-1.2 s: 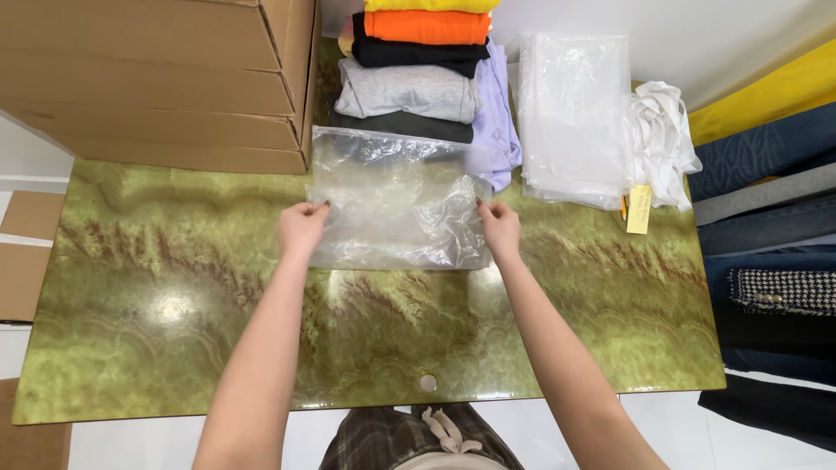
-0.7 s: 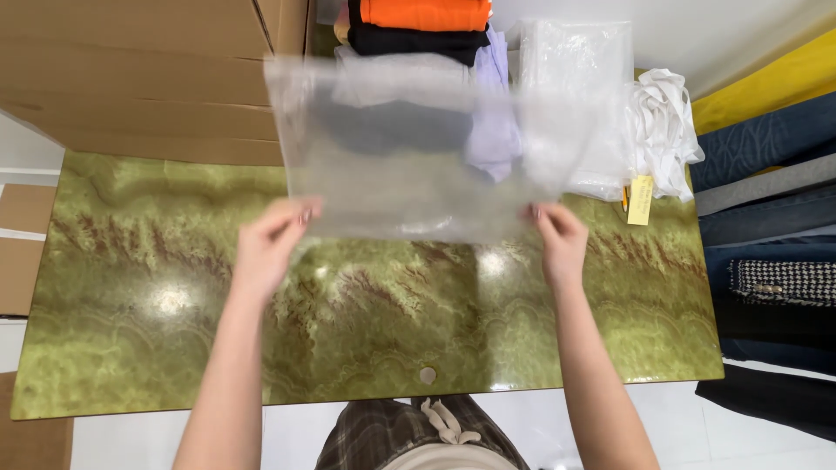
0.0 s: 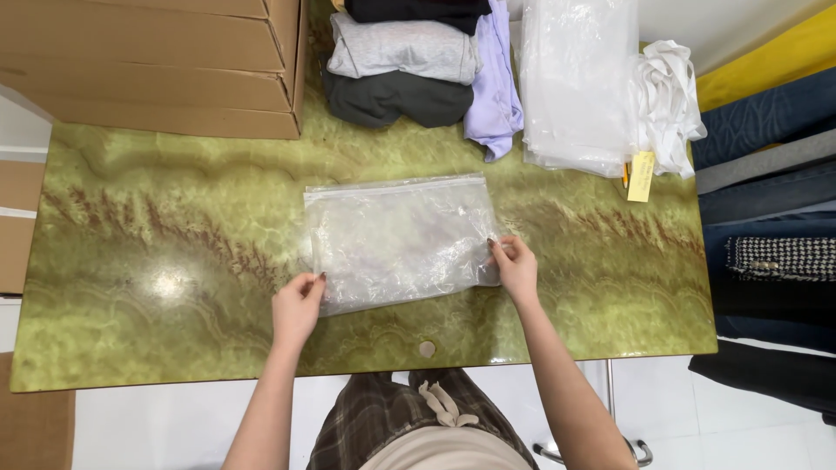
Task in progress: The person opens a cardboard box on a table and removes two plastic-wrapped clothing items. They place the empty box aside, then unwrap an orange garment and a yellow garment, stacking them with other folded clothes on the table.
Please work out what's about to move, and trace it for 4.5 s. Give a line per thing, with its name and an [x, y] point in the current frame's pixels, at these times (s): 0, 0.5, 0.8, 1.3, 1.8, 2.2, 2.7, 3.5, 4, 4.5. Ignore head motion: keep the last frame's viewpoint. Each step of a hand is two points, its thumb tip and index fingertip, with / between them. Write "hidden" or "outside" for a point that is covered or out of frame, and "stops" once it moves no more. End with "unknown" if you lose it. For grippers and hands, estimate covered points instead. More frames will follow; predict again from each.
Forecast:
clear plastic zip bag: [401, 244] [399, 243] [396, 242] [404, 251] [420, 273] [494, 243] [594, 72] [582, 80] stops
left hand: [328, 280]/[327, 283] [383, 269]/[366, 234] [382, 272]/[364, 238] [367, 224]/[362, 189] [383, 243]/[371, 220] [453, 221]/[439, 222] [554, 87]/[545, 97] [519, 166]/[519, 146] [360, 244]/[356, 228] [244, 315]/[220, 292]
right hand: [493, 244]/[495, 242] [423, 257]/[437, 226] [441, 256]/[460, 225] [491, 276]/[510, 271] [511, 264]/[516, 263] [597, 220]/[602, 221] outside [563, 125]/[579, 104] [428, 225]/[447, 198] [293, 284]/[303, 248]

